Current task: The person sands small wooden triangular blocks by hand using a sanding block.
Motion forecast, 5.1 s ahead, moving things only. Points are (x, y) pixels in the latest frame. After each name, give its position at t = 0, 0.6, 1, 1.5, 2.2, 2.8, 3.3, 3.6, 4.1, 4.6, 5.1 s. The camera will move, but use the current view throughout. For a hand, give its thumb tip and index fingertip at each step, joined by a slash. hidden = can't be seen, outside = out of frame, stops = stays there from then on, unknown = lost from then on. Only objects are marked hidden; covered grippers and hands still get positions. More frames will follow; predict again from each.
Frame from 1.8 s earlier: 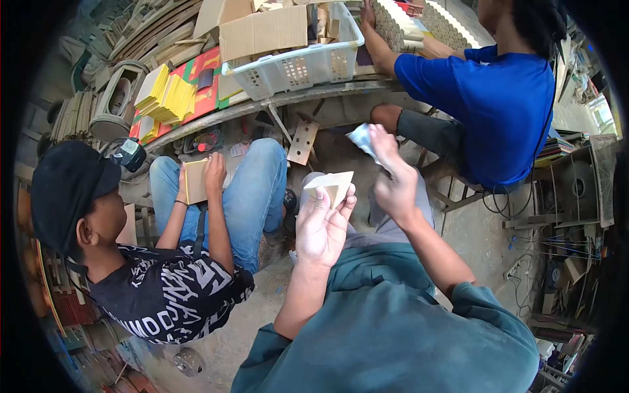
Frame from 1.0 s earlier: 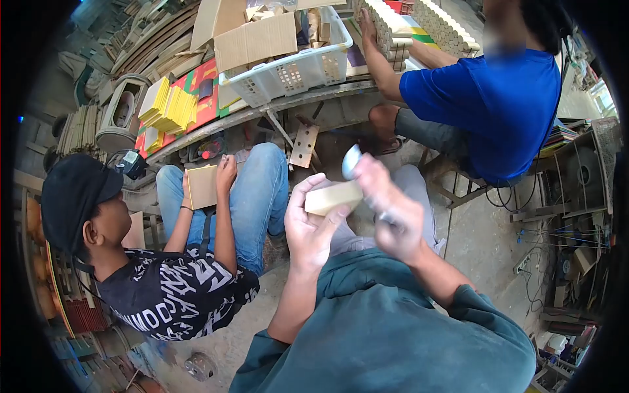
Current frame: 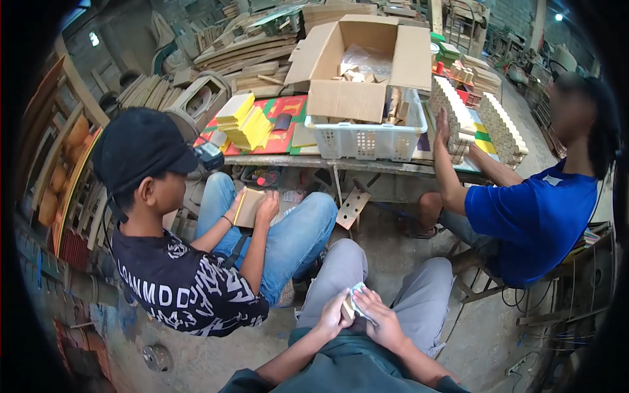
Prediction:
triangular wooden block: (347, 309) (364, 268) (357, 270) (362, 272) (359, 274) (356, 273) (357, 274) (354, 264) (357, 268) (360, 283) (355, 273)
blue and white sandpaper pad: (359, 294) (363, 253) (364, 264) (368, 263) (367, 263) (369, 269) (369, 263) (364, 247) (378, 242) (371, 262) (370, 259)
left hand: (344, 290)/(356, 299) (356, 256)/(367, 259) (351, 256)/(362, 262) (358, 262)/(366, 267) (354, 266)/(360, 272) (355, 266)/(360, 273) (349, 265)/(356, 274) (345, 251)/(356, 258) (348, 255)/(364, 258) (354, 266)/(367, 268) (352, 258)/(366, 259)
right hand: (371, 314)/(356, 296) (371, 272)/(365, 254) (368, 281)/(363, 262) (368, 285)/(364, 266) (367, 285)/(364, 265) (367, 287)/(368, 267) (369, 281)/(366, 260) (365, 272)/(361, 250) (382, 266)/(380, 241) (369, 285)/(370, 263) (366, 279)/(368, 259)

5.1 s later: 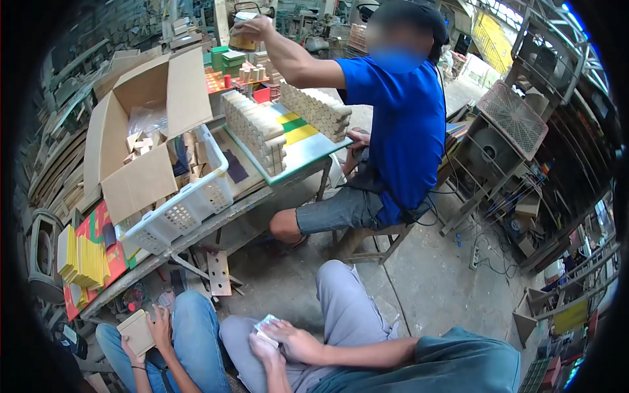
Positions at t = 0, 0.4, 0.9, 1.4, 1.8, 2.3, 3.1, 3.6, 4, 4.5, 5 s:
triangular wooden block: (267, 340) (274, 341) (277, 347) (273, 346) (281, 352) (276, 353) (280, 354) (240, 314) (246, 279) (240, 282) (244, 279)
blue and white sandpaper pad: (266, 324) (277, 325) (280, 330) (284, 344) (279, 335) (278, 338) (276, 337) (277, 284) (266, 234) (257, 224) (257, 229)
left hand: (252, 329)/(264, 321) (258, 334)/(270, 327) (261, 339)/(274, 332) (262, 344)/(274, 336) (267, 345)/(280, 337) (261, 343)/(275, 341) (265, 344)/(278, 338) (211, 297)/(223, 288) (238, 272)/(232, 270) (224, 268)/(219, 265) (234, 271)/(237, 273)
right hand: (280, 343)/(264, 326) (287, 340)/(272, 327) (294, 347)/(277, 333) (297, 361)/(278, 348) (293, 350)/(277, 338) (296, 353)/(279, 341) (296, 350)/(276, 339) (276, 274)/(278, 295) (268, 248)/(269, 238) (258, 234)/(262, 230) (255, 242)/(263, 239)

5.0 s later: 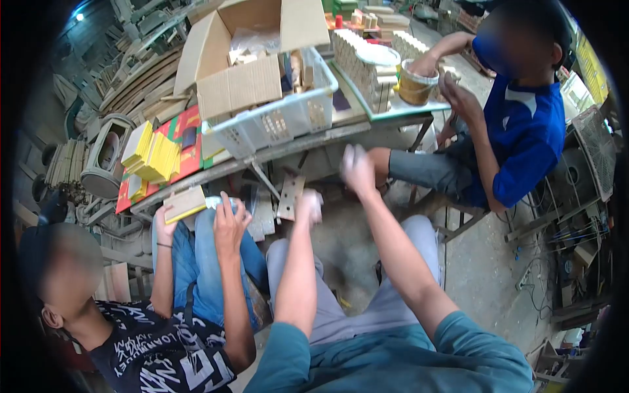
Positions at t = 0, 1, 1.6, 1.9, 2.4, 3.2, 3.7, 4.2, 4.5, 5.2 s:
triangular wooden block: (317, 205) (327, 293) (328, 247) (326, 248) (322, 248) (316, 247) (320, 249) (323, 248) (321, 248) (316, 247)
blue and white sandpaper pad: (349, 157) hidden (331, 234) (327, 233) (331, 238) (329, 241) (332, 236) (334, 232) (334, 233) (328, 242)
left hand: (311, 195)/(312, 198) (318, 275)/(334, 271) (320, 237)/(330, 238) (318, 237)/(328, 243) (315, 236)/(324, 240) (313, 237)/(320, 239) (314, 236)/(321, 238) (314, 238)/(323, 240) (315, 237)/(326, 239) (310, 232)/(320, 235)
right hand: (344, 168)/(352, 170) (357, 259)/(367, 266) (337, 250)/(328, 233) (335, 252)/(328, 236) (337, 255)/(329, 235) (333, 259)/(327, 238) (333, 257)/(328, 238) (333, 257)/(329, 235) (334, 253)/(329, 235) (331, 261)/(325, 241)

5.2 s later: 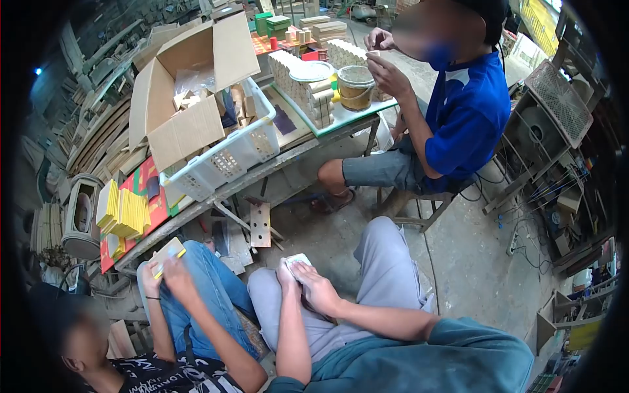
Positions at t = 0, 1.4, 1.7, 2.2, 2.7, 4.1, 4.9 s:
blue and white sandpaper pad: (299, 262) (300, 256) (300, 257) (302, 251) (292, 262) (299, 249) (294, 250)
right hand: (306, 280)/(295, 263) (306, 273)/(296, 258) (306, 277)/(295, 260) (310, 270)/(298, 254) (305, 276)/(291, 262) (311, 266)/(297, 253) (311, 269)/(293, 256)

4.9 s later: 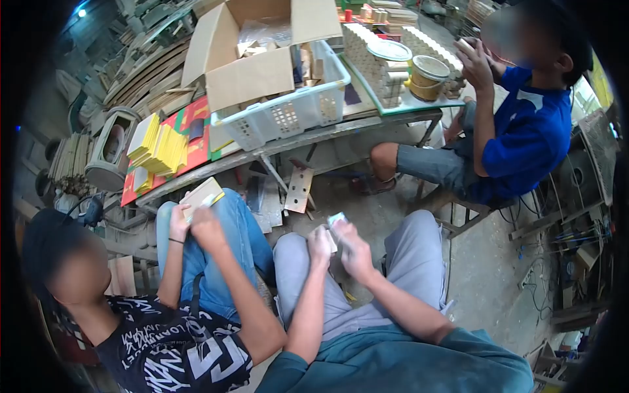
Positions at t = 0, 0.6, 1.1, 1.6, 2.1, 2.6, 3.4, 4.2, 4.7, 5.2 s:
triangular wooden block: (330, 242) (321, 231) (322, 225) (328, 221) (332, 225) (328, 223) (331, 243) (331, 267) (336, 261) (342, 272)
blue and white sandpaper pad: (337, 221) (332, 225) (336, 221) (354, 207) (346, 211) (342, 218) (356, 219) (361, 238) (356, 223) (345, 232)
left hand: (321, 227)/(332, 227) (322, 229)/(315, 212) (329, 226)/(334, 219) (336, 229)/(327, 217) (341, 232)/(332, 217) (340, 232)/(331, 217) (336, 254)/(324, 237) (344, 280)/(308, 254) (346, 275)/(314, 247) (323, 278)/(338, 246)
right hand: (348, 245)/(335, 227) (349, 244)/(336, 230) (344, 240)/(335, 223) (359, 231)/(350, 210) (357, 231)/(347, 213) (356, 236)/(348, 217) (366, 237)/(357, 218) (377, 268)/(359, 256) (377, 254)/(358, 236) (368, 262)/(343, 250)

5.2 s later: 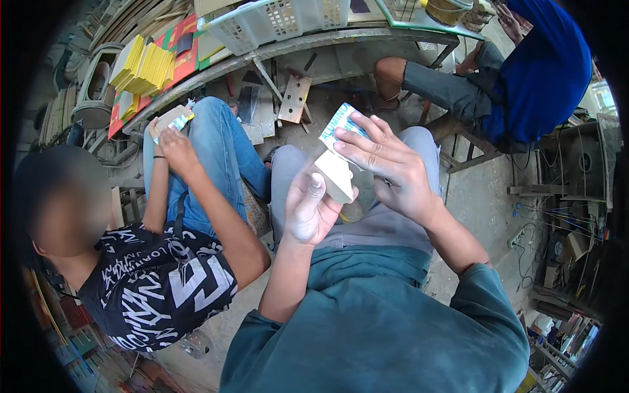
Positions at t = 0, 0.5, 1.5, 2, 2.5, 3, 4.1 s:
triangular wooden block: (335, 177) (336, 172) (346, 175) (339, 174) (323, 180) (313, 168) (332, 179)
blue and white sandpaper pad: (342, 128) (355, 147) (360, 127) (352, 123) (330, 128) (329, 112) (336, 139)
left hand: (312, 181)/(332, 145) (336, 176)/(339, 146) (341, 171)/(332, 133) (327, 172)/(328, 137) (325, 193)/(313, 147) (293, 188)/(311, 144) (337, 194)/(321, 145)
right hand: (367, 168)/(339, 148) (371, 184)/(350, 156) (378, 172)/(354, 141) (375, 173)/(346, 144) (367, 160)/(334, 141) (357, 153)/(333, 130) (376, 169)/(337, 148)

